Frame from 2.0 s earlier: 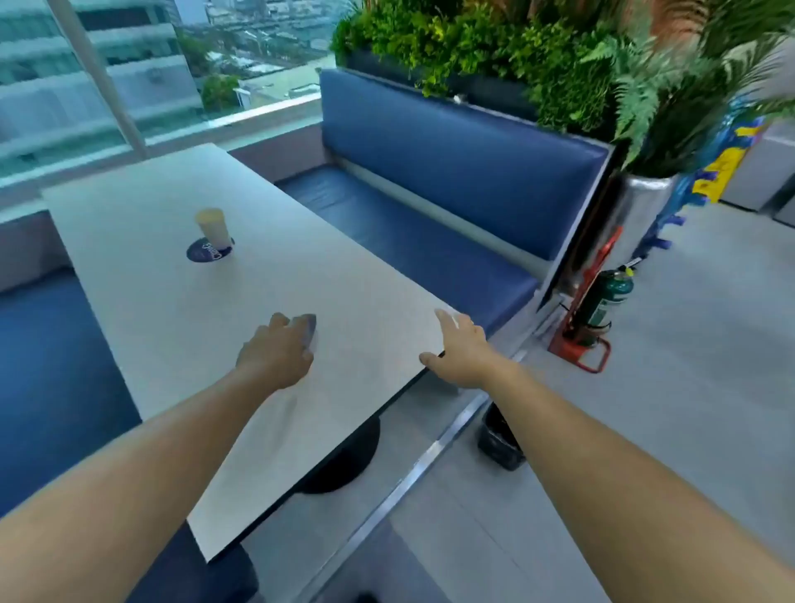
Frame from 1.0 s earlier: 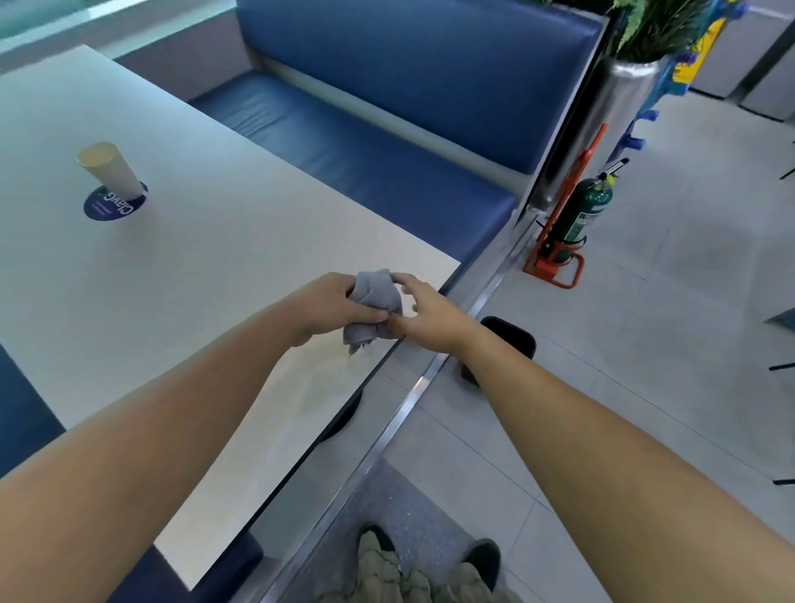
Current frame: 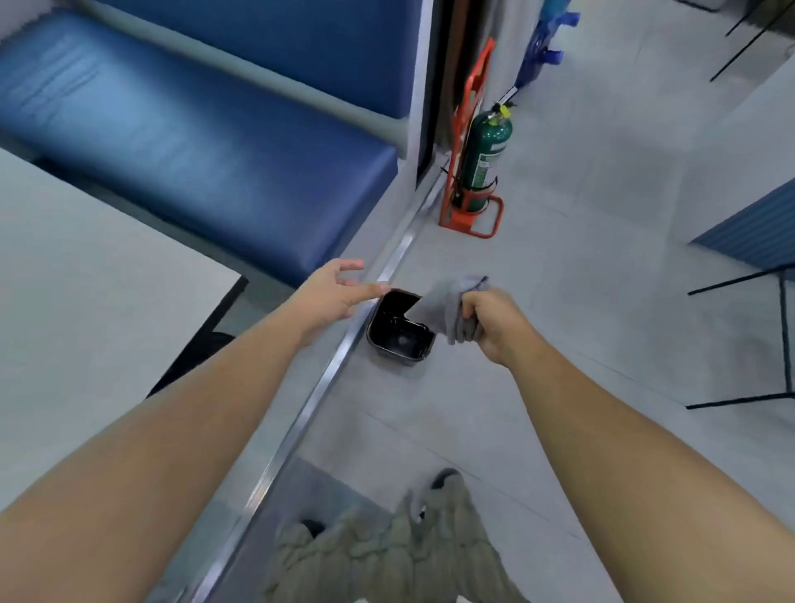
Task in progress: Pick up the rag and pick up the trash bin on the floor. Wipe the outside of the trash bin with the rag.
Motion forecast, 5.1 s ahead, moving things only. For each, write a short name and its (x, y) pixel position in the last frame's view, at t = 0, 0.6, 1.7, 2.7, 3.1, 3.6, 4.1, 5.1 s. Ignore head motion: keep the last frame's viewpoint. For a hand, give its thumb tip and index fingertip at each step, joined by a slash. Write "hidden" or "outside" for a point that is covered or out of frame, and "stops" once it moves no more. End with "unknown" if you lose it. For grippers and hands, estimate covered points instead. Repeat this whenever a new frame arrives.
gray cloth rag: (447, 310) (449, 377) (445, 373) (453, 342) (424, 322) (378, 308) (306, 378) (238, 384)
small black plastic trash bin: (401, 328) (401, 328) (405, 335) (391, 351) (402, 335) (396, 298) (429, 337) (354, 267)
left hand: (394, 289)/(368, 267) (387, 358)/(385, 342) (380, 366)/(381, 365) (376, 340)/(374, 342) (373, 321)/(381, 319) (328, 306)/(345, 288) (294, 288)/(337, 324) (177, 236)/(241, 241)
right hand: (470, 320)/(468, 310) (447, 363)/(446, 370) (452, 372)/(444, 360) (460, 327)/(452, 328) (419, 292)/(418, 306) (370, 324)/(371, 334) (291, 415)/(309, 411) (241, 408)/(233, 395)

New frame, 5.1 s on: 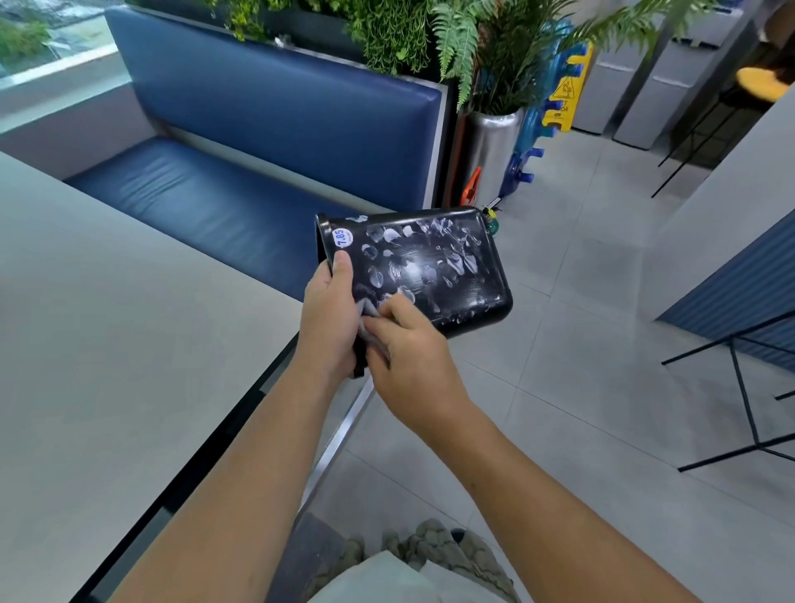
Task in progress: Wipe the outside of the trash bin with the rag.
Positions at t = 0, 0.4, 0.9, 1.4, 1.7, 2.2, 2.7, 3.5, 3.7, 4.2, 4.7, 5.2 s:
gray cloth rag: (369, 323) (380, 330) (419, 331) (452, 320) (451, 338) (479, 306) (461, 296) (441, 311) (409, 316) (390, 295) (394, 284) (416, 281)
small black plastic trash bin: (416, 280) (419, 290) (400, 278) (428, 294) (454, 284) (463, 304) (467, 298) (438, 295) (437, 291) (428, 282) (427, 286) (437, 283)
left hand: (340, 255)/(366, 260) (350, 265)/(375, 273) (326, 265)/(354, 268) (357, 267)/(383, 275) (381, 259)/(406, 274) (392, 283)/(418, 284) (404, 275)/(419, 269) (374, 286)/(397, 276) (369, 281)/(396, 279) (355, 273)/(380, 269) (355, 276)/(380, 268) (371, 263)/(393, 256)
right hand: (372, 333)/(363, 332) (378, 339)/(368, 336) (423, 340)/(411, 330) (455, 329)/(449, 312) (457, 348)/(446, 333) (482, 309)/(473, 311) (467, 296)/(456, 297) (450, 320)/(435, 313) (418, 329)/(398, 319) (403, 308)/(388, 300) (409, 296)/(397, 287) (434, 296)/(419, 282)

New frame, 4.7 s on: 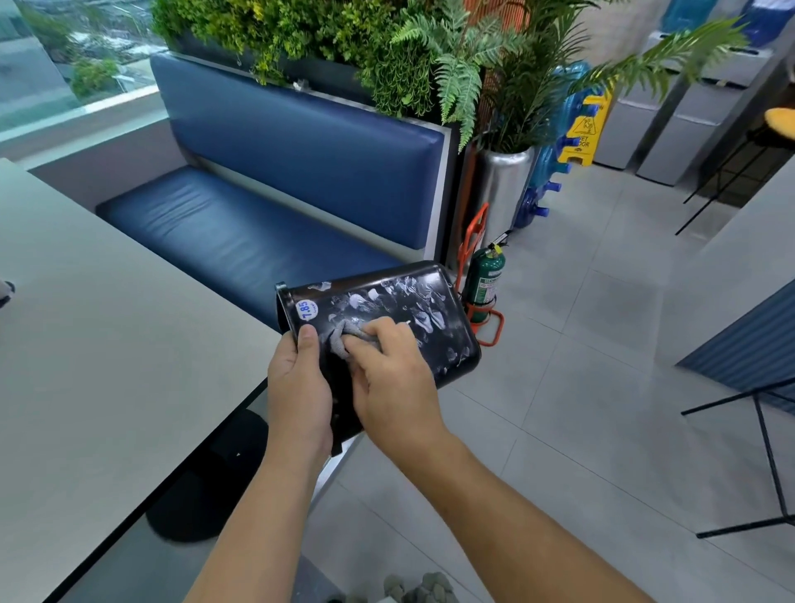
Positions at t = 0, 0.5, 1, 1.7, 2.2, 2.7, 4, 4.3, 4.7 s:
gray cloth rag: (345, 338) (371, 335) (371, 350) (358, 311) (381, 315) (371, 324) (428, 312) (459, 303) (464, 306)
small black plastic trash bin: (381, 341) (389, 340) (375, 344) (374, 352) (369, 351) (366, 354) (370, 362) (376, 358) (378, 355)
left hand: (308, 328)/(334, 321) (322, 317)/(346, 311) (309, 322)/(326, 329) (316, 330)/(334, 329) (312, 331)/(328, 332) (308, 333)/(326, 339) (302, 336)/(319, 364) (302, 332)/(319, 359) (298, 330)/(314, 361)
right hand: (358, 352)/(348, 341) (388, 351)/(373, 336) (386, 365)/(372, 347) (371, 329)/(360, 312) (389, 331)/(381, 314) (382, 339)/(375, 322) (433, 325)/(429, 313) (464, 315)/(460, 306) (471, 319)/(466, 307)

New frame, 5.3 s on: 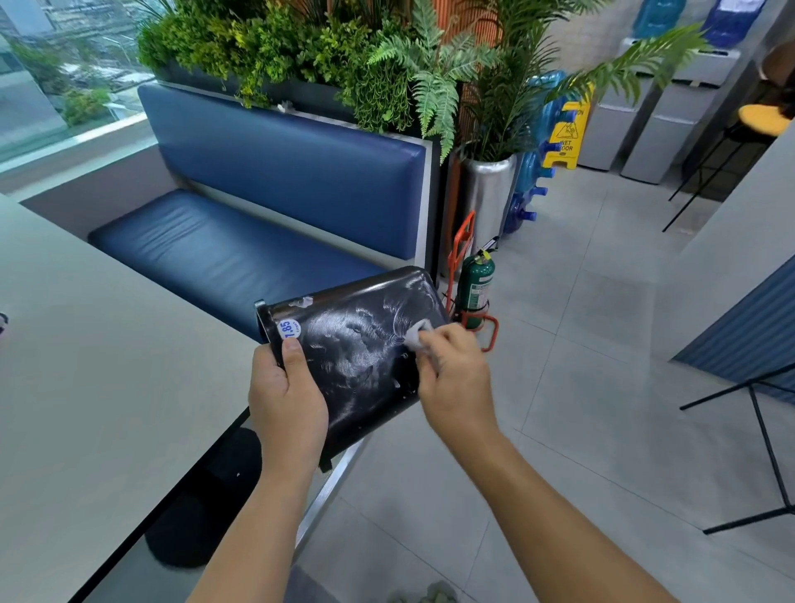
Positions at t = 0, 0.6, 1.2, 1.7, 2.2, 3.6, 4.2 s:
gray cloth rag: (419, 336) (412, 338) (407, 353) (377, 401) (400, 397) (349, 403) (342, 406)
left hand: (283, 338)/(299, 361) (272, 333)/(287, 362) (274, 332)/(293, 357) (273, 338)/(290, 369) (264, 340)/(281, 371) (272, 331)/(290, 359) (290, 334)/(313, 359)
right hand: (425, 349)/(417, 337) (414, 351)/(409, 339) (413, 362)/(407, 348) (387, 414)/(380, 397) (400, 411)/(395, 395) (357, 412)/(350, 401) (351, 422)/(341, 405)

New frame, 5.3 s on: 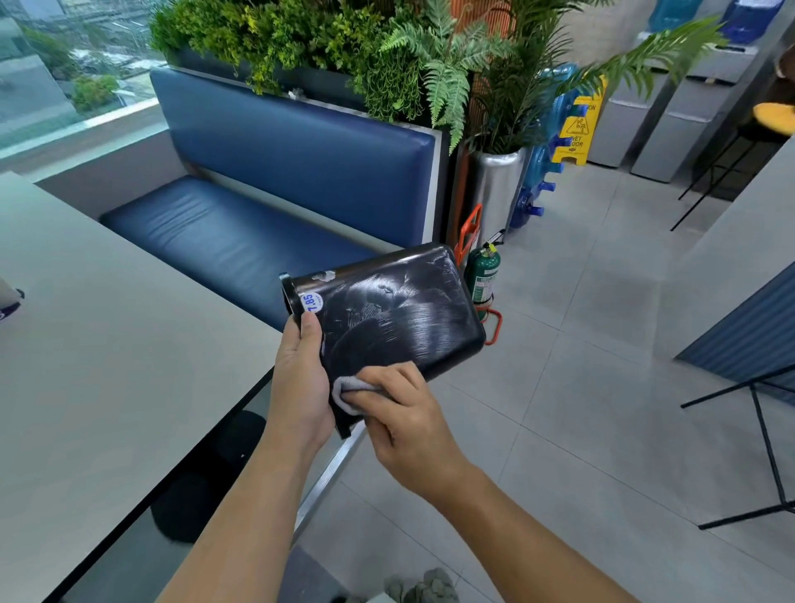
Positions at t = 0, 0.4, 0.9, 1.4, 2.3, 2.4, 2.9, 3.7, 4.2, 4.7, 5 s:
gray cloth rag: (349, 394) (350, 340) (365, 283) (457, 284) (461, 294) (438, 290) (460, 311) (420, 268) (453, 292) (436, 340) (370, 387)
small black plastic trash bin: (385, 326) (394, 327) (385, 344) (378, 346) (386, 331) (387, 333) (382, 343) (402, 346) (379, 347) (361, 342) (381, 333)
left hand: (310, 315)/(330, 297) (328, 309)/(354, 297) (330, 323)/(340, 312) (326, 318)/(340, 320) (334, 298)/(349, 313) (344, 298)/(357, 312) (328, 304)/(346, 312) (349, 309)/(362, 323) (307, 305)/(326, 319) (282, 303)/(302, 319) (304, 294)/(323, 311)
right hand: (374, 395)/(354, 385) (370, 340)/(351, 330) (376, 301)/(362, 280) (455, 295)/(451, 279) (458, 308)/(458, 289) (439, 305)/(434, 284) (458, 322)/(453, 306) (428, 287)/(418, 264) (461, 307)/(450, 290) (456, 355)/(436, 339) (396, 389)/(374, 386)

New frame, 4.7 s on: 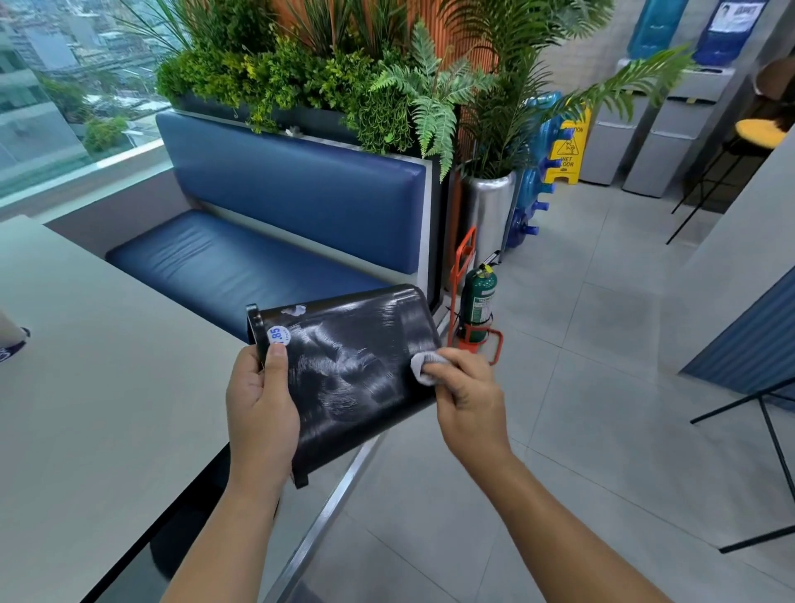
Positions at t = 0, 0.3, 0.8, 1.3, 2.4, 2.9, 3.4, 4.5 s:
gray cloth rag: (426, 367) (361, 417) (342, 398) (344, 369) (365, 325) (389, 317) (401, 318) (478, 395)
small black plastic trash bin: (350, 373) (369, 363) (369, 354) (377, 368) (382, 388) (376, 390) (376, 387) (385, 384)
left hand: (272, 338)/(293, 352) (294, 328)/(313, 344) (299, 329)/(318, 343) (308, 335)/(326, 353) (329, 345)/(348, 349) (342, 348)/(354, 363) (335, 343)/(349, 361) (328, 326)/(351, 333)
right hand: (447, 381)/(426, 366) (387, 418)/(365, 415) (351, 427)/(337, 395) (357, 393)/(342, 367) (372, 348)/(359, 322) (398, 342)/(386, 320) (411, 343)/(396, 322) (475, 336)/(450, 345)

